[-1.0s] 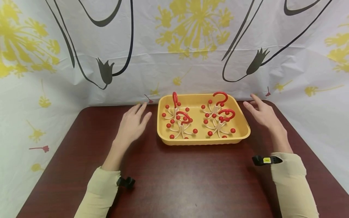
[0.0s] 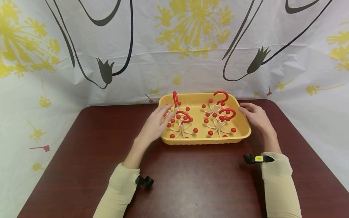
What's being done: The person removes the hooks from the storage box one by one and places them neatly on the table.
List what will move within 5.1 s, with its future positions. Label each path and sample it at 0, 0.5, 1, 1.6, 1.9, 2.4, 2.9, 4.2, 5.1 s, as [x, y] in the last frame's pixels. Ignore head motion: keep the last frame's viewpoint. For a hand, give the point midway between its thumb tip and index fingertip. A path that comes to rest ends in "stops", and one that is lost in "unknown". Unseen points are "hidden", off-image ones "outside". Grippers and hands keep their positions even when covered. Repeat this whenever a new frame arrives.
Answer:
cream multi-prong hanger with red hook: [182, 125] [182, 125] [183, 126] [183, 122] [179, 121] [166, 117] [149, 110] [143, 110] [143, 112]
left hand: [177, 109] [185, 111] [187, 114] [184, 108] [180, 104] [164, 100] [145, 94] [139, 98] [139, 95]

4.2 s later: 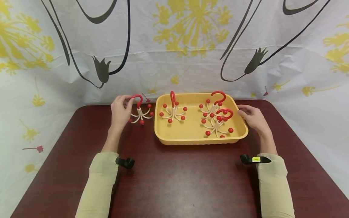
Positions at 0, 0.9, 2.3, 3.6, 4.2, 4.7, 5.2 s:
cream multi-prong hanger with red hook: [174, 108] [174, 108] [174, 108] [177, 107] [171, 99] [155, 91] [132, 89]
left hand: [136, 98] [136, 95] [175, 99] [180, 96] [174, 87] [157, 79] [130, 77]

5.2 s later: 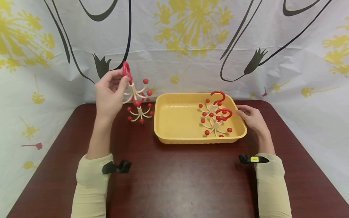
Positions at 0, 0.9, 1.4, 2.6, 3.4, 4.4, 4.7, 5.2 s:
cream multi-prong hanger with red hook: [133, 87] [111, 99] [109, 108] [112, 110] stops
left hand: [130, 75] [107, 90] [106, 100] [105, 102] [102, 96] [138, 88] [152, 90] [175, 94]

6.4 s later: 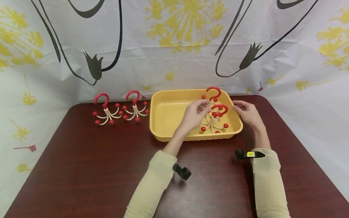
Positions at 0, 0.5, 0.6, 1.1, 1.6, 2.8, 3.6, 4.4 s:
cream multi-prong hanger with red hook: [213, 120] [213, 120] [213, 119] [214, 117] [210, 113] [168, 110] [142, 112] [117, 118]
left hand: [214, 105] [220, 108] [221, 108] [221, 104] [217, 98] [169, 94] [137, 98] [110, 103]

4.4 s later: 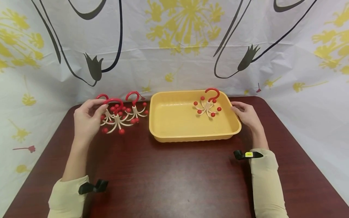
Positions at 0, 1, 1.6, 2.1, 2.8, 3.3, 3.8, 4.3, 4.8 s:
cream multi-prong hanger with red hook: [117, 118] [96, 125] [97, 130] stops
left hand: [110, 103] [87, 113] [88, 120] [88, 122] [87, 115] [84, 109] [98, 103] [123, 104] [145, 103]

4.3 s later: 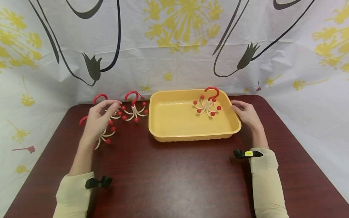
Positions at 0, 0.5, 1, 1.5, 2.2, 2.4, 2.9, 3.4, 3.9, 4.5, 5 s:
cream multi-prong hanger with red hook: [208, 103] [208, 103] [208, 103] [208, 103] [208, 103] [208, 103] [208, 103] [208, 104] [204, 106] [201, 104] [197, 103]
left hand: [122, 104] [144, 103] [165, 99] [178, 97] [195, 95] [200, 93] [206, 92] [212, 90] [214, 93] [213, 89] [208, 86]

